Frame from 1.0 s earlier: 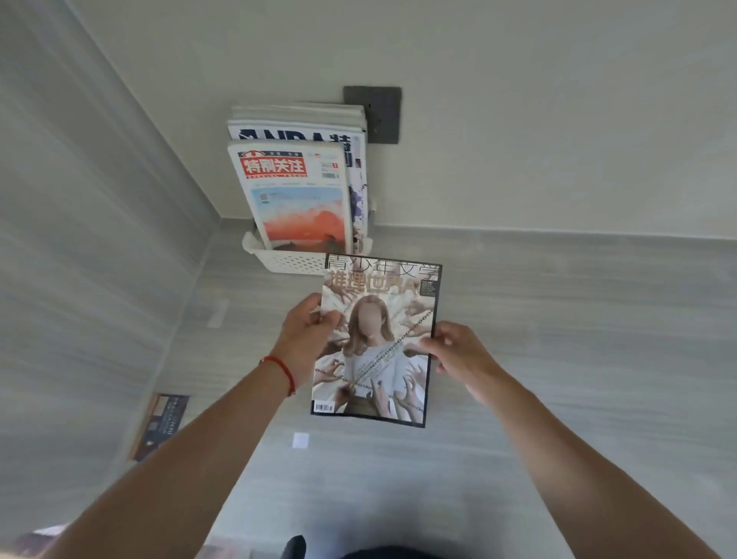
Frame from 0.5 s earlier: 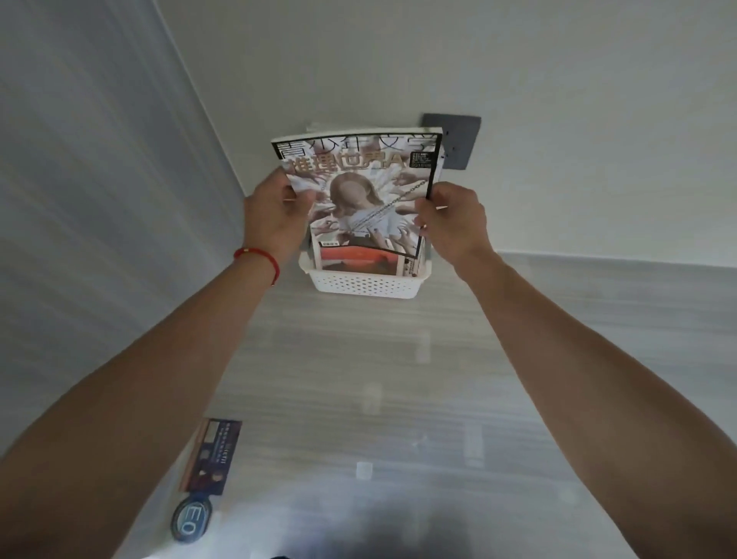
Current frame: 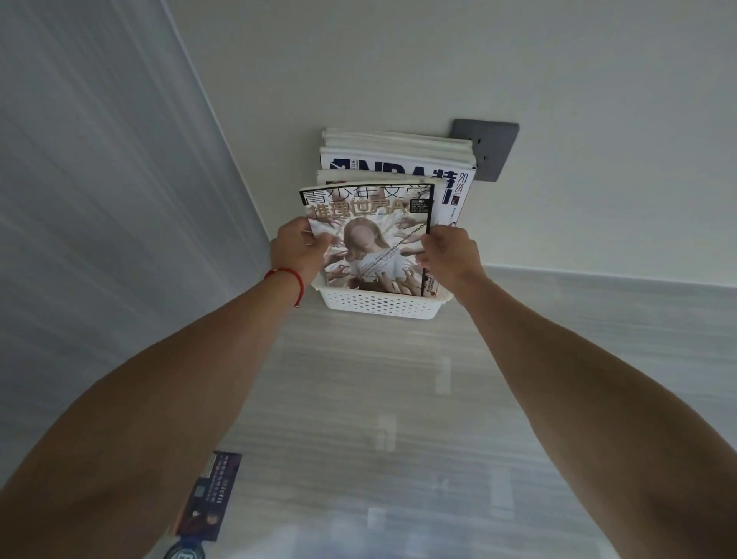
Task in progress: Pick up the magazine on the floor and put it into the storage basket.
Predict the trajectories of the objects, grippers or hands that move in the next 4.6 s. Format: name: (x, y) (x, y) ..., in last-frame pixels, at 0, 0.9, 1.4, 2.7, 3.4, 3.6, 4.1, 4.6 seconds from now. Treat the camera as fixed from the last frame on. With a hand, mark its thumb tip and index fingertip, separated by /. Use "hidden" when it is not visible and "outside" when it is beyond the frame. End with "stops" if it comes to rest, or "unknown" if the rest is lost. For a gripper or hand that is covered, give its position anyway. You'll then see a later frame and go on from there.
magazine with girl and hands on cover: (370, 239) (375, 239) (376, 251) (387, 298) (308, 411) (242, 461) (194, 538) (191, 518)
white perforated storage basket: (380, 300) (381, 298) (385, 317) (391, 358) (361, 489) (309, 528) outside outside
stack of magazines: (394, 184) (394, 182) (394, 186) (399, 226) (274, 343) (166, 414) (70, 533) (61, 525)
left hand: (332, 237)/(325, 234) (357, 246)/(343, 236) (359, 269)/(346, 251) (356, 312)/(350, 278) (284, 455)/(250, 425) (220, 534)/(177, 503) outside outside
right hand: (431, 239)/(416, 247) (414, 259)/(438, 234) (412, 261)/(436, 238) (425, 310)/(429, 273) (353, 388)/(334, 342) (286, 420)/(255, 370) (233, 472)/(191, 432) (212, 463)/(208, 414)

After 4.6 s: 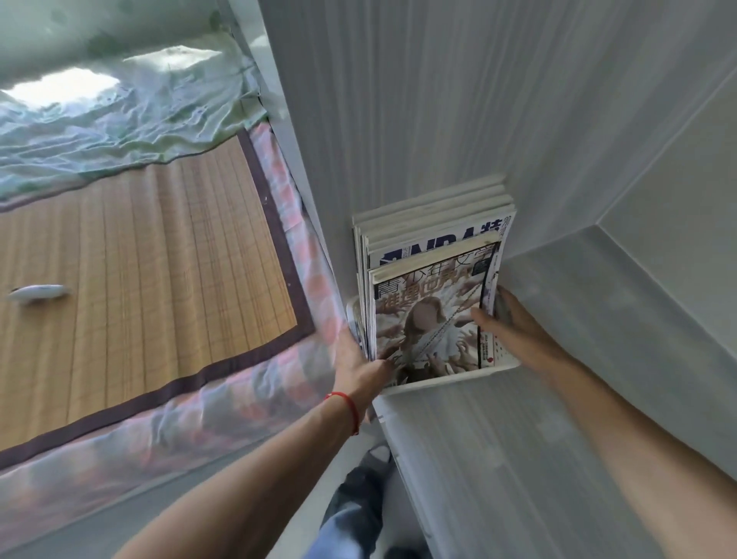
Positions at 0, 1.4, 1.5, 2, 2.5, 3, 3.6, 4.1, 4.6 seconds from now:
magazine with girl and hands on cover: (432, 316) (429, 307) (428, 309) (430, 317) (434, 318) (428, 306) (425, 298) (422, 300) (418, 302)
white perforated storage basket: (438, 373) (443, 360) (443, 360) (443, 360) (443, 360) (443, 360) (434, 353) stops
stack of magazines: (432, 248) (425, 246) (424, 247) (430, 254) (434, 254) (428, 250) (419, 241) stops
left hand: (402, 363)/(374, 320) (395, 340)/(367, 295) (396, 340)/(366, 295) (391, 352)/(366, 296) (406, 344)/(368, 295) (396, 333)/(358, 291) (397, 347)/(374, 327) (372, 366)/(375, 331) (371, 376)/(364, 334)
right hand: (472, 303)/(481, 279) (459, 291)/(462, 242) (461, 290)/(463, 241) (459, 301)/(458, 267) (462, 311)/(466, 268) (458, 303)/(464, 263) (453, 311)/(473, 265) (451, 307)/(471, 269) (482, 315)/(476, 271)

